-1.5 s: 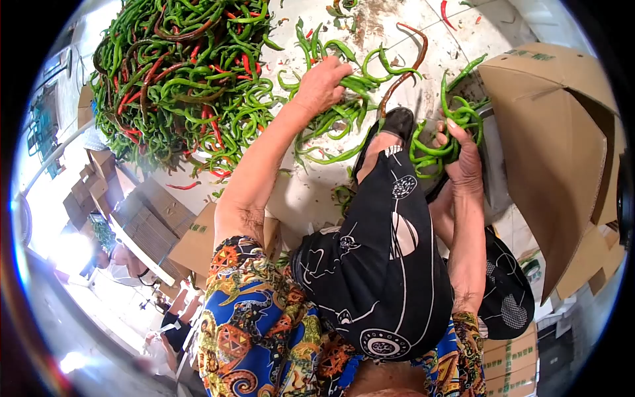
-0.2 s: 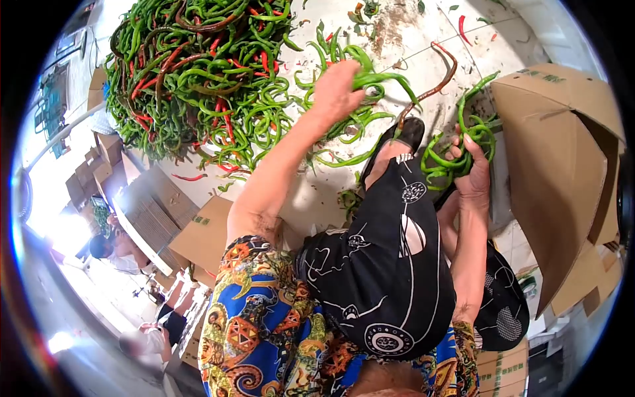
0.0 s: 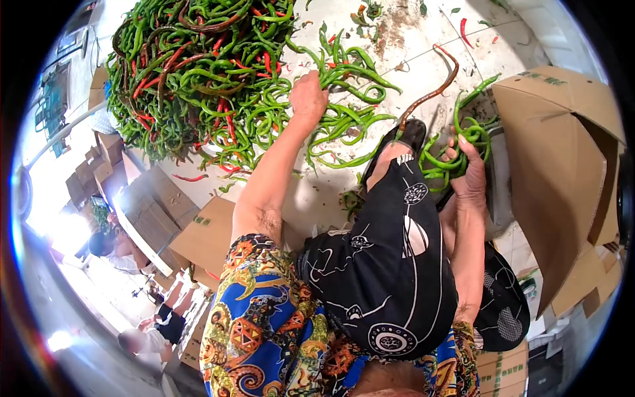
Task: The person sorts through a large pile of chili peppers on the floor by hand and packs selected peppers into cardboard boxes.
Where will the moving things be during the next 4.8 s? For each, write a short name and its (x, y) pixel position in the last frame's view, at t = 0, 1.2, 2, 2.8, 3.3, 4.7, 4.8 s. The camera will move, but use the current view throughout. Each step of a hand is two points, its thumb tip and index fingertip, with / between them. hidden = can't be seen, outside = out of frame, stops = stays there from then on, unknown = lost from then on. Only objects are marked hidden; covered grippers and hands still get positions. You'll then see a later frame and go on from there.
bunch of green chili peppers: (457, 147) (545, 270) hidden hidden hidden (583, 247) (583, 247)
bunch of green chili peppers: (345, 75) (365, 92) hidden (611, 203) hidden hidden hidden
left hand: (326, 92)/(318, 76) (336, 114)/(362, 121) unknown
right hand: (463, 139)/(456, 130) (556, 306)/(556, 214) unknown

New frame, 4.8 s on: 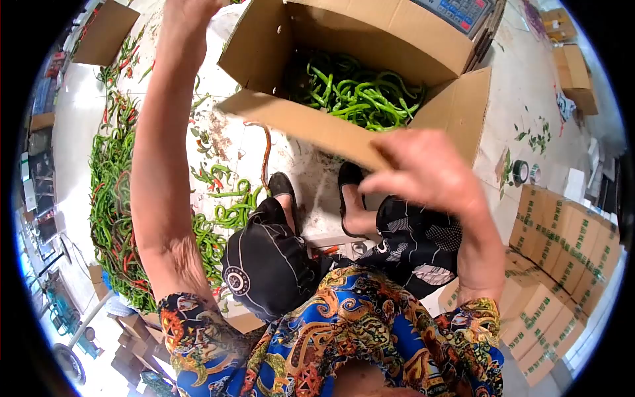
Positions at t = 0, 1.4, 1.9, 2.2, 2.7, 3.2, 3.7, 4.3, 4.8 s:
open cardboard box of green peppers: (357, 84) (344, 148) (362, 121) (379, 107) stops
bunch of green chili peppers: hidden hidden hidden hidden hidden (264, 170) (239, 201) (247, 182) (267, 163)
left hand: outside (217, 59)/(205, 39) (176, 142)/(194, 134) (235, 248)/(237, 244) (222, 200)/(220, 196) (248, 226)/(246, 226) (259, 212)/(257, 216) (242, 198)/(236, 193) (240, 179)/(234, 178)
right hand: (380, 174)/(383, 140) (417, 198)/(408, 172) (336, 227)/(315, 210) (318, 230)/(301, 218) (251, 209)/(251, 202) (260, 169)/(260, 175) (245, 194)/(250, 197) (250, 184)/(251, 185) (265, 161)/(261, 160)

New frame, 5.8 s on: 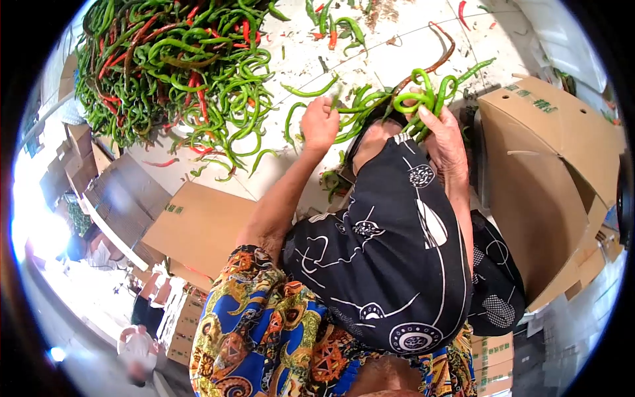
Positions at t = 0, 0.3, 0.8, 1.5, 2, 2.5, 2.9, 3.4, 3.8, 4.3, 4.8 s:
bunch of green chili peppers: (425, 99) (427, 100) (450, 108) (402, 105) (429, 107) (430, 110) (394, 99) (437, 115) (430, 109) (401, 87) (463, 89)
small handful of green chili peppers: hidden hidden hidden hidden hidden (363, 104) (352, 110) (338, 116) (342, 103) (376, 87) (370, 56)
left hand: (336, 113)/(329, 104) (353, 96)/(357, 90) (322, 74)/(321, 65) (381, 114)/(381, 112) (352, 114)/(350, 108) (345, 115)/(347, 108) (374, 127)/(372, 115) (332, 130)/(325, 122) (336, 126)/(338, 123) (380, 105)/(387, 92) (379, 73)/(386, 54)
right hand: (421, 106)/(414, 94) (428, 101)/(418, 87) (446, 103)/(443, 95) (402, 105)/(398, 98) (423, 102)/(420, 106) (425, 107)/(423, 110) (389, 102)/(385, 93) (433, 105)/(434, 103) (422, 104)/(423, 103) (392, 94)/(394, 78) (463, 85)/(453, 67)

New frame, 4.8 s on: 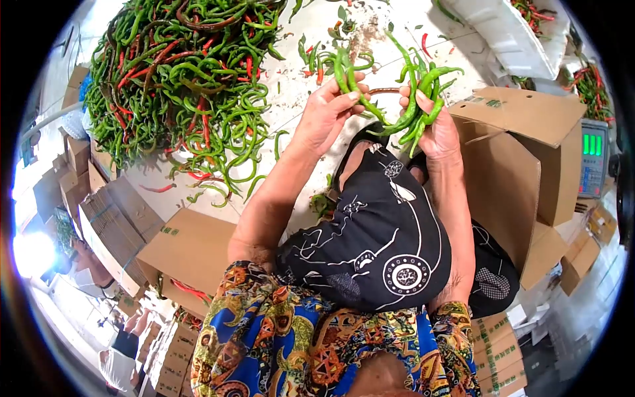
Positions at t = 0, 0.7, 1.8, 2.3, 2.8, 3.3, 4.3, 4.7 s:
bunch of green chili peppers: (421, 99) (434, 102) (528, 180) hidden hidden hidden hidden hidden
small handful of green chili peppers: (349, 81) (364, 72) hidden hidden hidden hidden hidden hidden
long reddish-brown chili pepper: (385, 90) (385, 90) (385, 90) (385, 90) (385, 90) (411, 85) (144, 283) hidden
left hand: (356, 92)/(361, 79) (365, 80)/(379, 72) (352, 103)/(350, 113) (272, 209)/(273, 205) (352, 95)/(348, 88) (343, 103)/(337, 95) (165, 283)/(167, 281) (199, 260)/(192, 252)
right hand: (419, 95)/(412, 84) (427, 107)/(423, 85) (543, 199)/(551, 178) (550, 202)/(558, 175) (430, 258)/(431, 228) (484, 156)/(503, 117) (411, 225)/(410, 194) (426, 216)/(419, 196)

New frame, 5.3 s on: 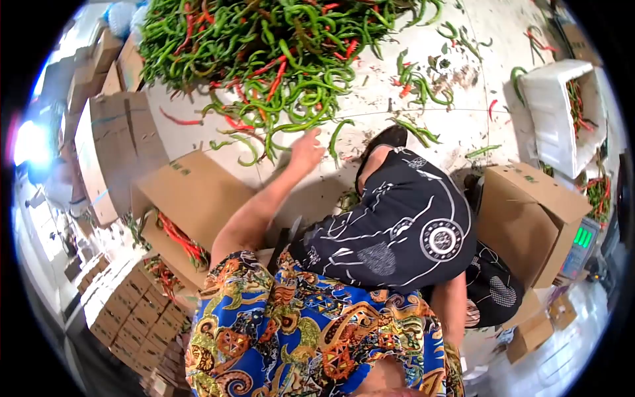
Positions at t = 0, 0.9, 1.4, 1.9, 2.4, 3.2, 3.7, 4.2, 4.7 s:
handful of green and red pepper scraps: (417, 84) (475, 126) (507, 113) stops
large clump of green and red chili peppers: hidden hidden outside outside (315, 2) (334, 5) (390, 60) (403, 97) (411, 98)
brownish-green chili pepper: hidden hidden hidden hidden hidden hidden hidden (434, 110) (432, 90)
left hand: (321, 149)/(316, 129) (466, 124)/(473, 109) (303, 19)/(303, 9) (267, 34)/(249, 26) (293, 36)/(271, 23) (319, 25)/(318, 15) (408, 92)/(401, 85) (350, 114)/(337, 100) (436, 115)/(436, 103)
right hand: (420, 188)/(423, 175) (453, 127)/(450, 122) (431, 126)/(426, 124) (423, 139)/(418, 139) (404, 111)/(399, 111) (368, 22)/(382, 23) (430, 57)/(425, 57) (469, 120)/(459, 121) (436, 140)/(432, 139)

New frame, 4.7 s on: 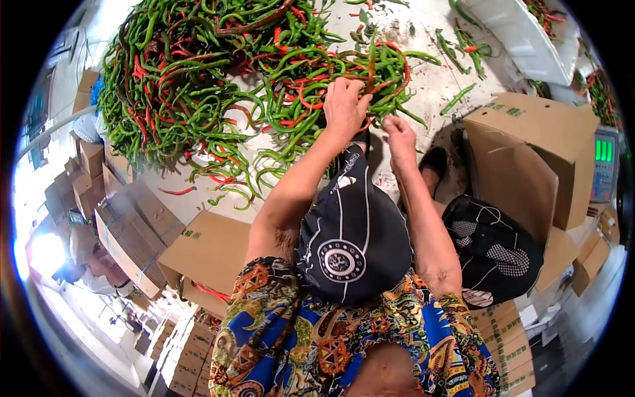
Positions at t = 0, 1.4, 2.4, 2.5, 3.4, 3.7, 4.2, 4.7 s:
brownish-green chili pepper: (372, 65) (419, 82) (515, 178) (514, 172) (415, 142) (426, 143) (436, 137) (455, 165)
long red chili pepper: hidden hidden (300, 114) (300, 114) (407, 148) (409, 154) (419, 184) (433, 189)
orange-green curved chili pepper: hidden hidden hidden hidden (406, 99) (393, 87) (342, 99) (416, 31)
left hand: (369, 97)/(361, 86) (261, 147)/(265, 132) (321, 154)/(319, 147) (322, 145)/(319, 135) (389, 131)/(387, 111) (367, 119)/(366, 111) (316, 116)/(313, 111) (428, 35)/(409, 33)
right hand: (386, 120)/(384, 119) (443, 126)/(422, 124) (493, 255)/(493, 236) (497, 250)/(490, 234) (426, 146)/(417, 135) (443, 156)/(434, 143) (473, 167)/(465, 170) (482, 201)/(470, 202)

